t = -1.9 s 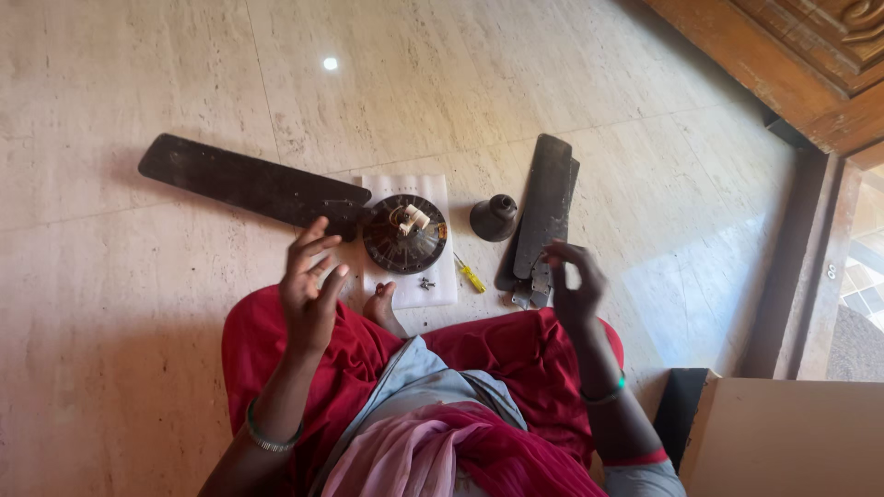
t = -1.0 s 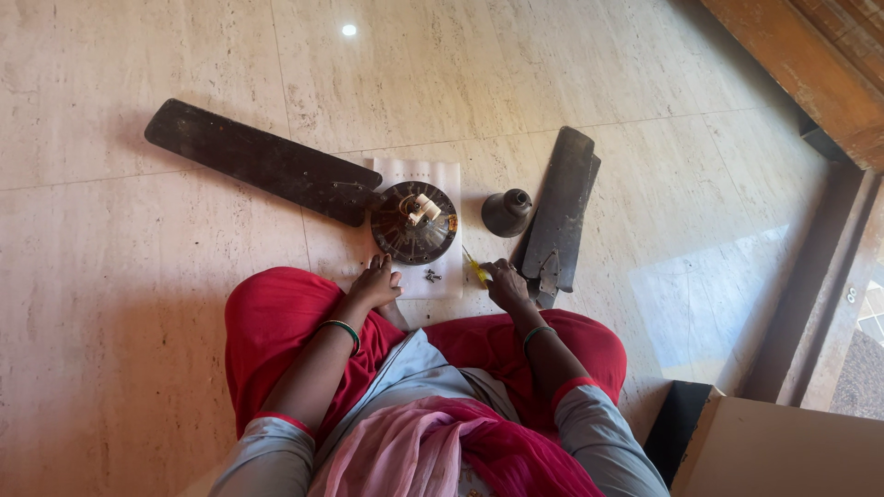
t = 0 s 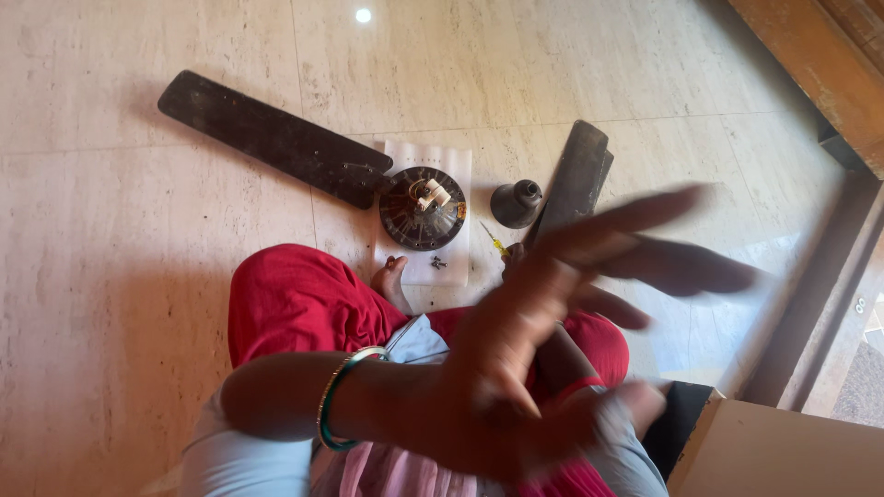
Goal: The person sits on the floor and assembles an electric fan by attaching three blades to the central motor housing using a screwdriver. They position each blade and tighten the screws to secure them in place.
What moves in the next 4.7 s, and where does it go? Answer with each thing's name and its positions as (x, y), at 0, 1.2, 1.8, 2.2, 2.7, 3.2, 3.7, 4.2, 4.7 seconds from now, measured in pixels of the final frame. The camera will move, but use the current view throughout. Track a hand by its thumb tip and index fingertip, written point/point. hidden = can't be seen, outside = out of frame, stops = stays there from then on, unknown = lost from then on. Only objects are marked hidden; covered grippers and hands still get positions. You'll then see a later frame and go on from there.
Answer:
dark fan blade with chipped edges: (573, 186) (573, 186) (573, 186) (574, 189) (576, 186) (580, 189) (601, 178) (608, 144) (445, 133)
yellow-handled screwdriver: (497, 244) (588, 245) (590, 244) (590, 249) (605, 251) (627, 253) (652, 269) (652, 278) (565, 239)
left hand: (606, 403)/(624, 247) (435, 250)/(386, 217) (407, 231)/(385, 188) (420, 240)/(400, 196) (442, 259)/(406, 215) (438, 254)/(395, 218) (433, 251)/(386, 214) (428, 239)/(393, 204) (397, 226)/(383, 197)
right hand: (505, 254)/(510, 250) (551, 263)/(575, 267) (554, 261)/(570, 271) (554, 261)/(567, 271) (569, 254)/(574, 260) (592, 251)/(604, 252) (618, 256)/(630, 265) (619, 263)/(631, 272) (536, 242)/(547, 246)

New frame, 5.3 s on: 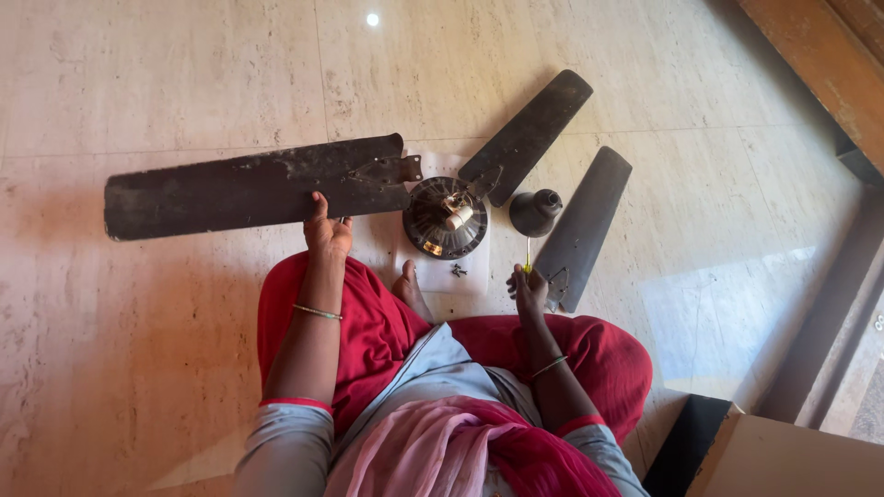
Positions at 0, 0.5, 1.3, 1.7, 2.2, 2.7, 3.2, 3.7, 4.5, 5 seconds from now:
dark fan blade with chipped edges: (260, 188) (242, 154) (247, 147) (245, 155) (245, 163) (260, 163) (267, 174) (266, 176) (278, 180) (278, 177)
yellow-handled screwdriver: (528, 264) (502, 272) (508, 268) (500, 272) (509, 278) (473, 285) (472, 291) (484, 285) (420, 191) (412, 201)
left hand: (317, 192)/(310, 189) (330, 190)/(314, 190) (307, 183)/(312, 191) (306, 182)/(311, 192) (313, 181)/(313, 189) (341, 188)/(320, 189) (338, 196)/(321, 200) (339, 195)/(313, 205) (343, 197)/(315, 201) (349, 197)/(321, 206)
right hand: (515, 258)/(512, 267) (495, 275)/(502, 282) (500, 271)/(504, 274) (491, 273)/(505, 288) (501, 281)/(506, 283) (479, 292)/(465, 277) (470, 292)/(466, 285) (482, 286)/(480, 279) (420, 206)/(423, 198) (420, 208)/(425, 204)

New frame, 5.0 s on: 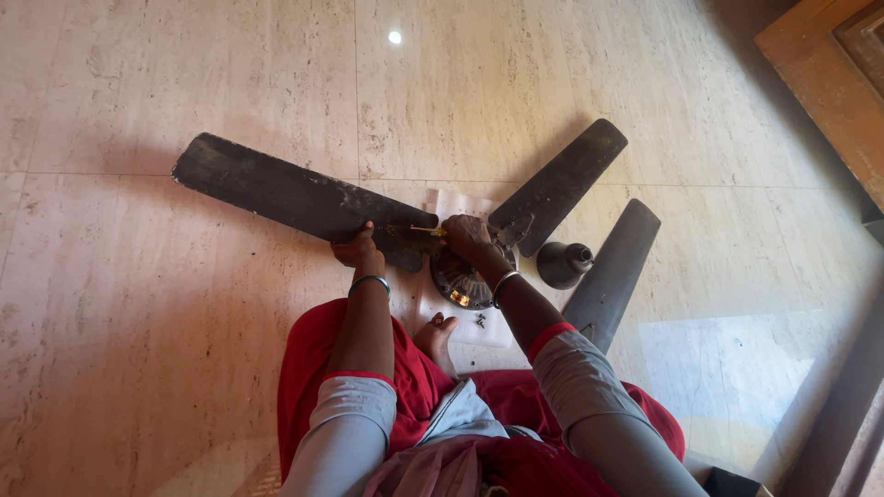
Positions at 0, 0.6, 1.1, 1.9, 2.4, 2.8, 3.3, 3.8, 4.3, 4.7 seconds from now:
yellow-handled screwdriver: (435, 231) (434, 233) (434, 237) (435, 229) (464, 211) (466, 230) (454, 229) stops
right hand: (443, 238)/(448, 234) (446, 237)/(447, 236) (444, 239)/(447, 237) (439, 236)/(448, 232) (463, 220)/(462, 207) (472, 227)/(469, 217) (456, 222)/(454, 216) (457, 228)/(452, 221) (452, 223)/(448, 211) (452, 220)/(451, 212)

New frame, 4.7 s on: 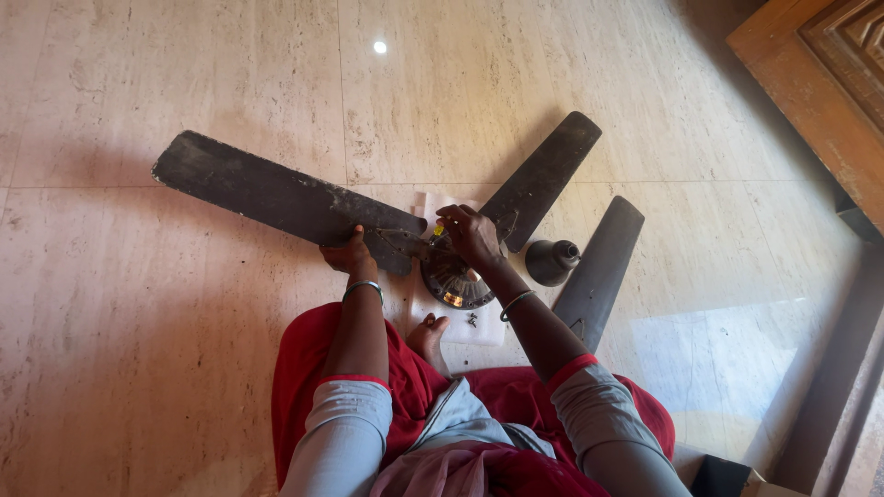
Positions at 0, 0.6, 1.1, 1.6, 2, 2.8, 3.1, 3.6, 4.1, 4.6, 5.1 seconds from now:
left hand: (361, 228)/(331, 230) (360, 228)/(328, 235) (361, 228)/(326, 242) (361, 227)/(328, 237) (361, 230)/(323, 236) (363, 236)/(306, 238) stops

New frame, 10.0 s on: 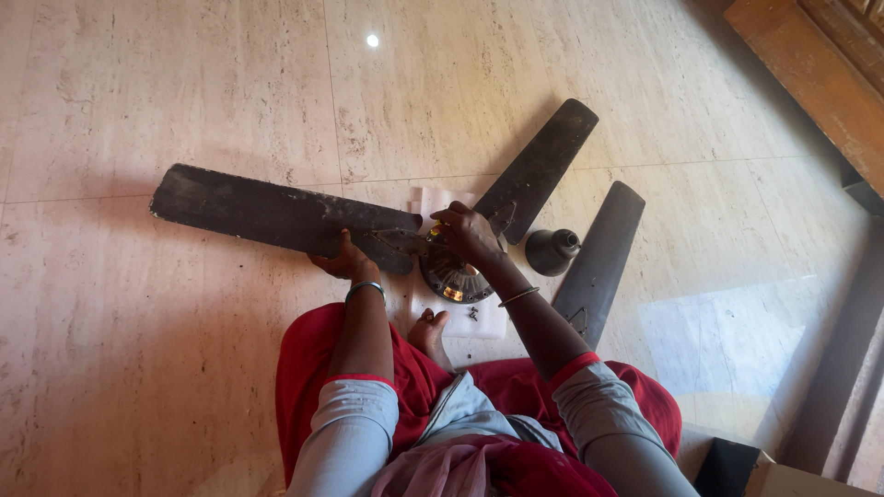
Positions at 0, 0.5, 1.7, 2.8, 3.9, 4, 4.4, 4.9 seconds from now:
dark fan blade with chipped edges: (286, 218) (288, 219) (371, 205) (371, 205) (371, 205) (371, 205) (371, 205) (334, 234)
yellow-handled screwdriver: (435, 231) (436, 230) (426, 228) (425, 232) (423, 221) (423, 221) (403, 235) (370, 304)
left hand: (347, 233)/(309, 246) (345, 232)/(309, 247) (430, 226)/(432, 207) (432, 228)/(433, 211) (418, 202)/(413, 228) (420, 201)/(415, 227) (384, 204)/(391, 222) (359, 246)/(362, 259)
right hand: (440, 227)/(433, 217) (439, 227)/(435, 217) (514, 343)/(512, 332) (505, 339)/(500, 331) (503, 337)/(498, 328) (503, 337)/(498, 329) (505, 336)/(502, 324) (459, 318)/(499, 260)

